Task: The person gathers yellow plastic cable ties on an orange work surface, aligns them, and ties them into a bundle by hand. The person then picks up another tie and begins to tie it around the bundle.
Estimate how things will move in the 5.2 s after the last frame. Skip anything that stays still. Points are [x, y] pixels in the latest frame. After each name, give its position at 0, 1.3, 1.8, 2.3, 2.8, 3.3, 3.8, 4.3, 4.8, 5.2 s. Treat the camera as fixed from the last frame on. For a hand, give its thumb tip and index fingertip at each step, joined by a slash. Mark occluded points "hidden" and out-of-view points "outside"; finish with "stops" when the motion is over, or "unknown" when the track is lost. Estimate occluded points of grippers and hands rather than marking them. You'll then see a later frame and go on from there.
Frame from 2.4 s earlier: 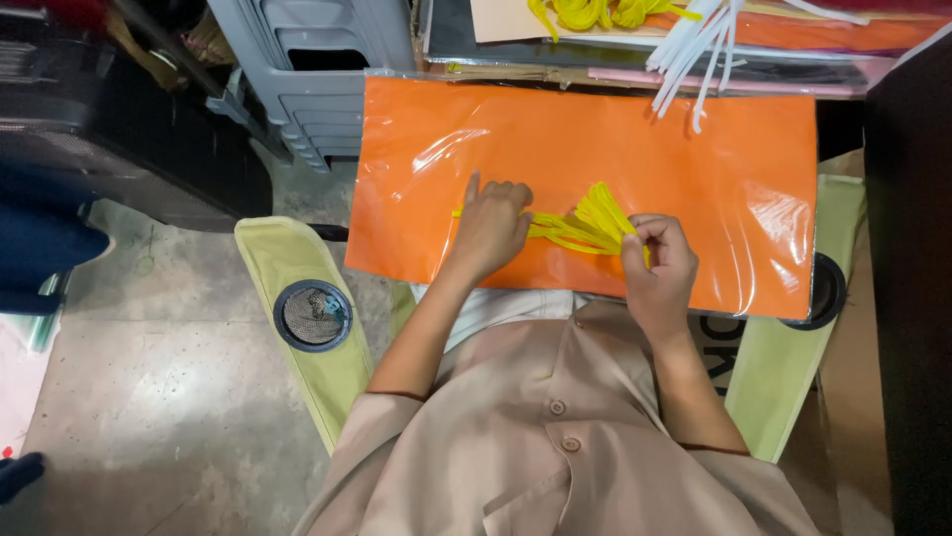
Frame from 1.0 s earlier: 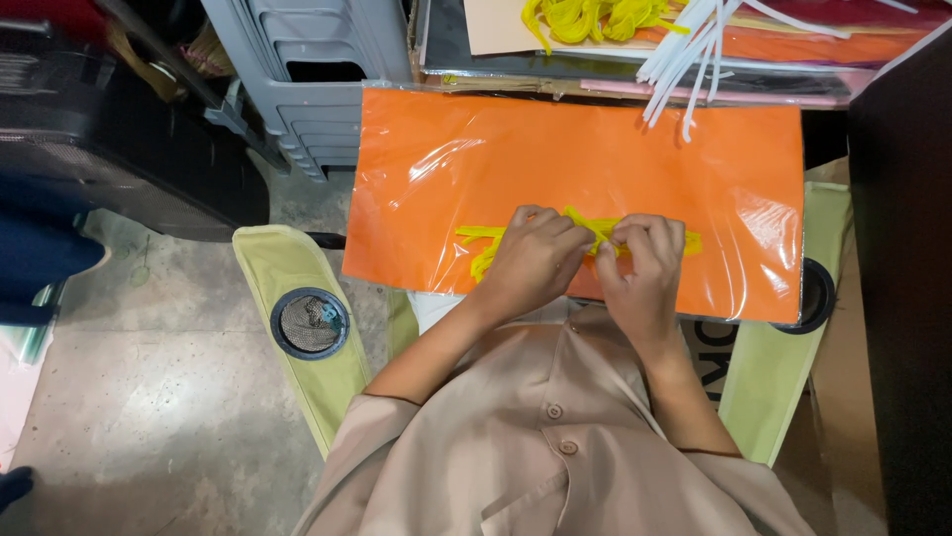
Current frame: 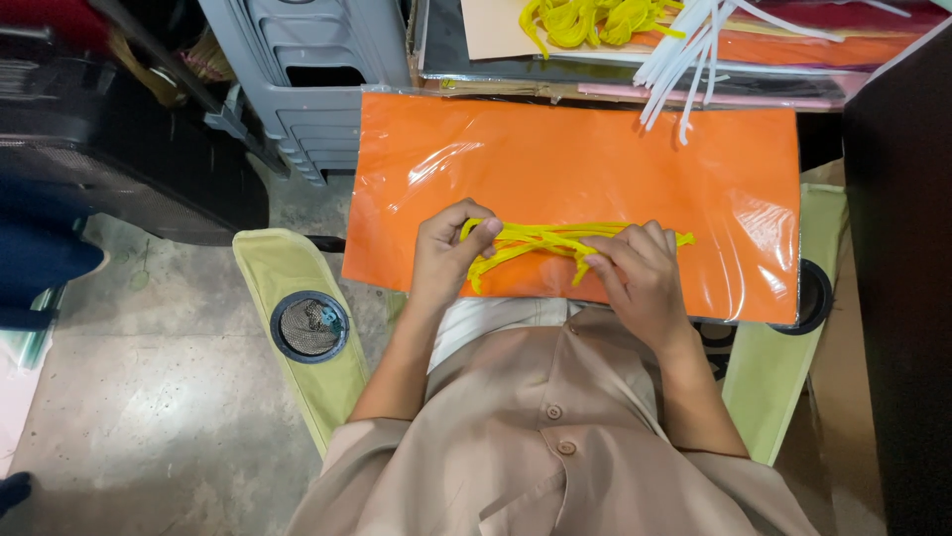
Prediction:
yellow pipe cleaner piece with twisted knot: [535, 246] [500, 261] [512, 260] [518, 264] [550, 291] [544, 281] [540, 284] [485, 268] [470, 255] [478, 254]
left hand: [498, 220]/[500, 227] [393, 211]/[391, 200] [391, 222]/[389, 213] [398, 224]/[394, 219] [510, 235]/[525, 245] [534, 254]/[548, 245] [536, 251]/[548, 248] [449, 225]/[460, 223] [411, 209]/[423, 206] [426, 218]/[439, 217]
right hand: [590, 253]/[584, 238] [644, 280]/[634, 280] [665, 271]/[658, 270] [669, 269]/[662, 269] [600, 256]/[583, 245] [559, 259]/[558, 252] [546, 259]/[543, 257] [506, 288]/[488, 271] [505, 291]/[508, 306] [518, 282]/[495, 298]

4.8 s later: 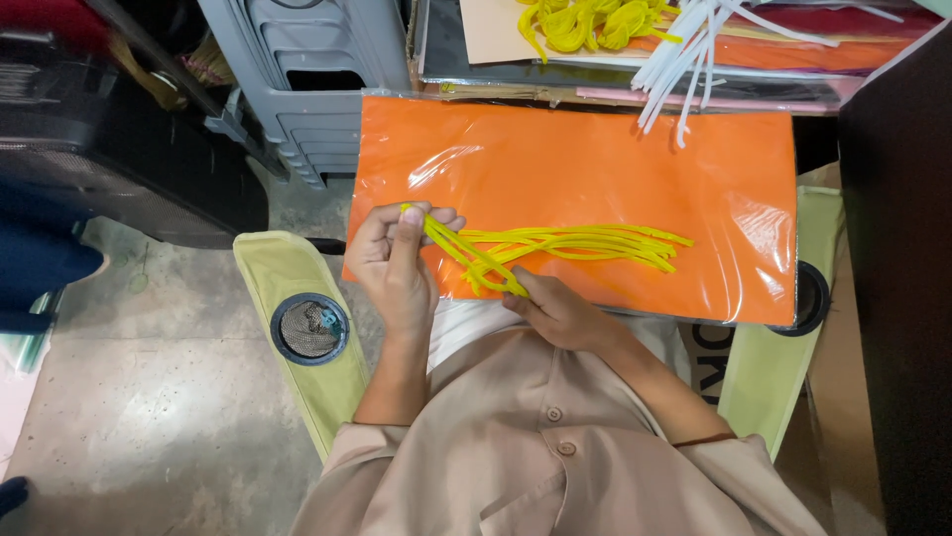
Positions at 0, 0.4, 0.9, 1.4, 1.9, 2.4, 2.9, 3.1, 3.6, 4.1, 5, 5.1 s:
yellow pipe cleaner piece with twisted knot: [469, 256] [476, 255] [466, 254] [445, 253] [444, 255] [425, 257] [417, 257] [413, 258] [425, 251] [505, 202] [600, 268] [578, 278]
left hand: [410, 210]/[422, 207] [425, 220]/[438, 218] [415, 217]/[428, 216] [387, 219]/[396, 219] [375, 221]/[385, 222] [326, 222]/[338, 222] [311, 223]/[321, 219] [305, 226]/[315, 222] [312, 230]/[334, 214] [537, 259]/[553, 244] [543, 297]/[544, 317] [541, 296]/[542, 311]
right hand: [503, 292]/[506, 306] [516, 283]/[493, 298] [505, 282]/[492, 306] [500, 280]/[500, 309] [502, 273]/[523, 306] [505, 277]/[503, 305] [504, 287]/[515, 314] [504, 284]/[513, 312] [514, 290]/[512, 321] [524, 282]/[521, 315] [575, 285]/[562, 288] [567, 278]/[560, 284]

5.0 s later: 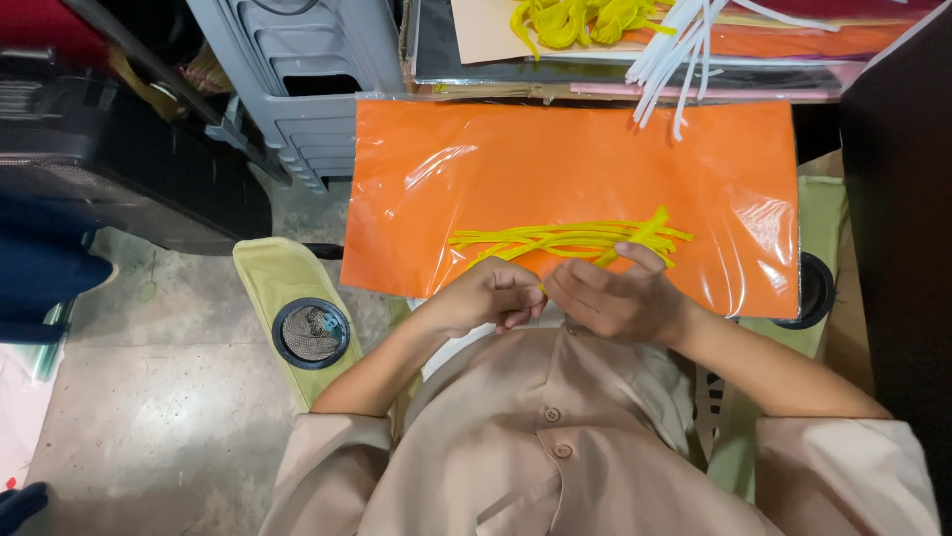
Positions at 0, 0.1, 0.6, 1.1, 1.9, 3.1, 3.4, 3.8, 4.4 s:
yellow pipe cleaner piece with twisted knot: [595, 265] [574, 276] [580, 317] [559, 316] [559, 264] [559, 267] [540, 262] [546, 272] [539, 263]
left hand: [539, 296]/[541, 316] [538, 295]/[539, 310] [531, 302]/[530, 311] [539, 310]/[540, 337] [525, 278]/[529, 283] [516, 297]/[528, 277] [525, 268]/[525, 275] [535, 286]/[536, 297] [521, 273]/[521, 278]
right hand: [569, 284]/[558, 287] [561, 276]/[556, 282] [561, 311]/[556, 327] [553, 304]/[567, 300] [555, 262]/[557, 280] [557, 265]/[571, 278] [549, 272]/[555, 269] [544, 281]/[574, 295] [557, 249]/[551, 242]

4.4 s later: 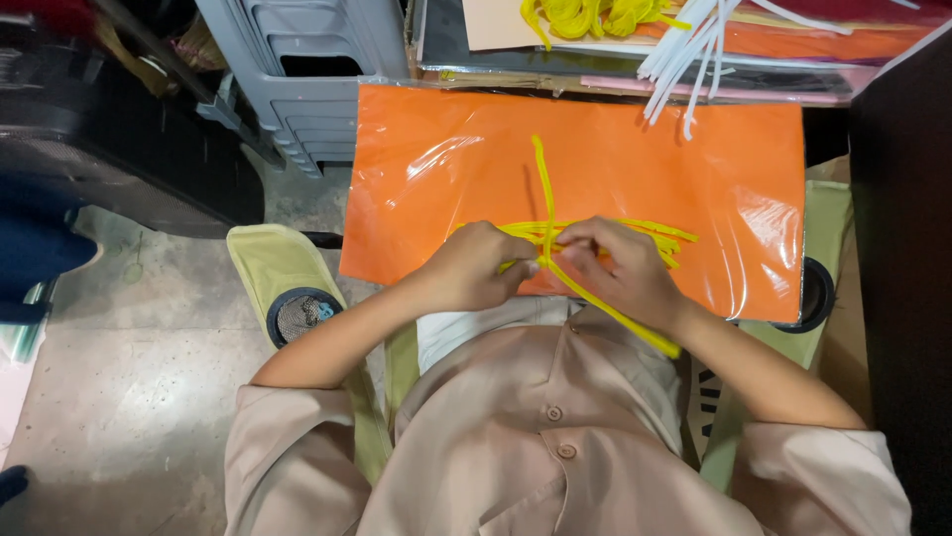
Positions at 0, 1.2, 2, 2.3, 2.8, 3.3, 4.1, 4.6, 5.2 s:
yellow pipe cleaner piece with twisted knot: [546, 259] [540, 226] [550, 246] [555, 245] [555, 248] [532, 275] [539, 265] [440, 242] [521, 271]
left hand: [526, 268]/[525, 274] [554, 238]/[546, 220] [550, 278]/[551, 261] [546, 285]/[547, 269] [543, 289]/[544, 288] [535, 258]/[552, 257] [544, 258]/[549, 243] [420, 226]/[436, 217] [527, 256]/[539, 259]
right hand: [566, 246]/[560, 238] [553, 263]/[574, 250] [555, 264]/[559, 276] [564, 266]/[569, 279] [566, 267]/[566, 285] [539, 290]/[550, 307] [562, 279]/[560, 289] [842, 245]/[830, 258] [570, 258]/[559, 246]

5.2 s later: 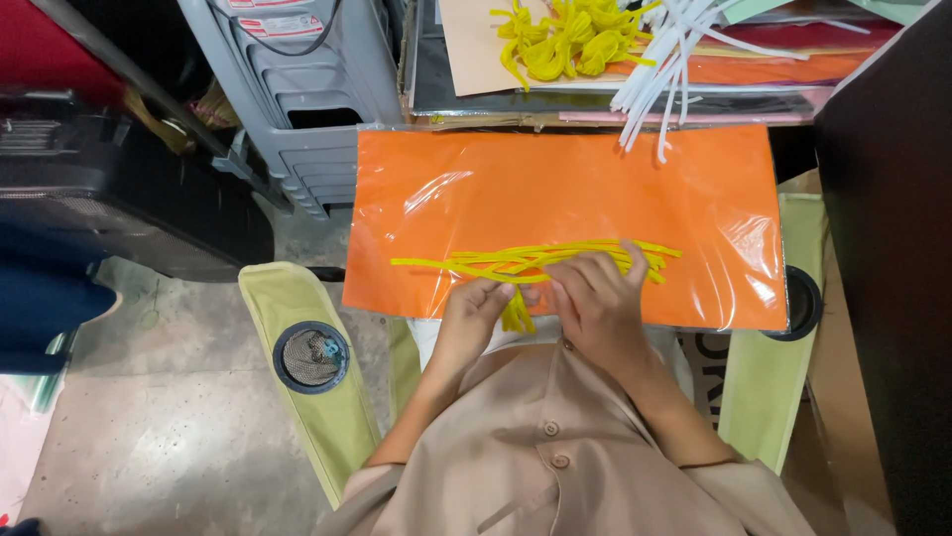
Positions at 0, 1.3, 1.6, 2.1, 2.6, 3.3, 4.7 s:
yellow pipe cleaner piece with twisted knot: [513, 295] [507, 275] [498, 279] [508, 275] [510, 278] [495, 263] [484, 291]
left hand: [518, 281]/[530, 284] [516, 269]/[551, 270] [478, 273]/[515, 270] [479, 289]/[495, 259] [500, 269]/[521, 262] [501, 274]/[525, 261] [534, 292]/[554, 220]
right hand: [557, 281]/[546, 270] [519, 302]/[511, 331] [513, 294]/[515, 331] [529, 290]/[526, 330] [530, 290]/[527, 331] [507, 270]/[487, 285] [521, 285]/[528, 291]

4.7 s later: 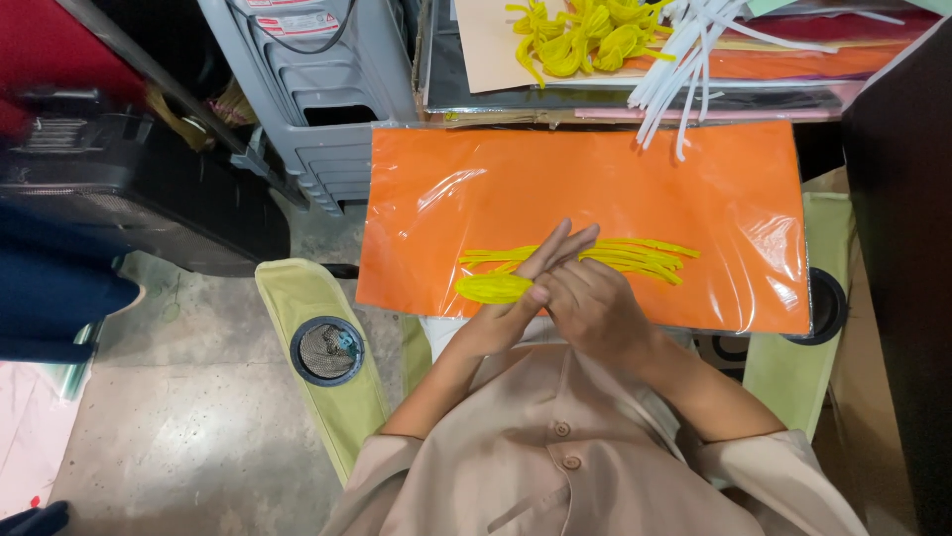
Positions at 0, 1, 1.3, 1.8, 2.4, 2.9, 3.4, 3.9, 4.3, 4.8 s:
yellow pipe cleaner piece with twisted knot: [498, 287] [542, 281] [564, 282] [559, 272] [561, 274] [554, 272] [563, 269] [575, 303] [583, 267] [581, 303]
left hand: [549, 290]/[570, 217] [553, 290]/[561, 297] [548, 283]/[558, 291] [544, 275]/[554, 294] [541, 280]/[549, 302] [519, 259]/[533, 268] [544, 261]/[557, 269] [542, 301]/[552, 312] [560, 266]/[566, 274] [565, 300]/[577, 312]
right hand: [536, 282]/[543, 288] [583, 280]/[574, 281] [616, 306]/[631, 242] [613, 273]/[613, 253] [583, 252]/[595, 263] [560, 297]/[583, 312] [559, 298]/[593, 310] [575, 287]/[597, 298] [570, 275]/[591, 302] [589, 315]/[571, 309]

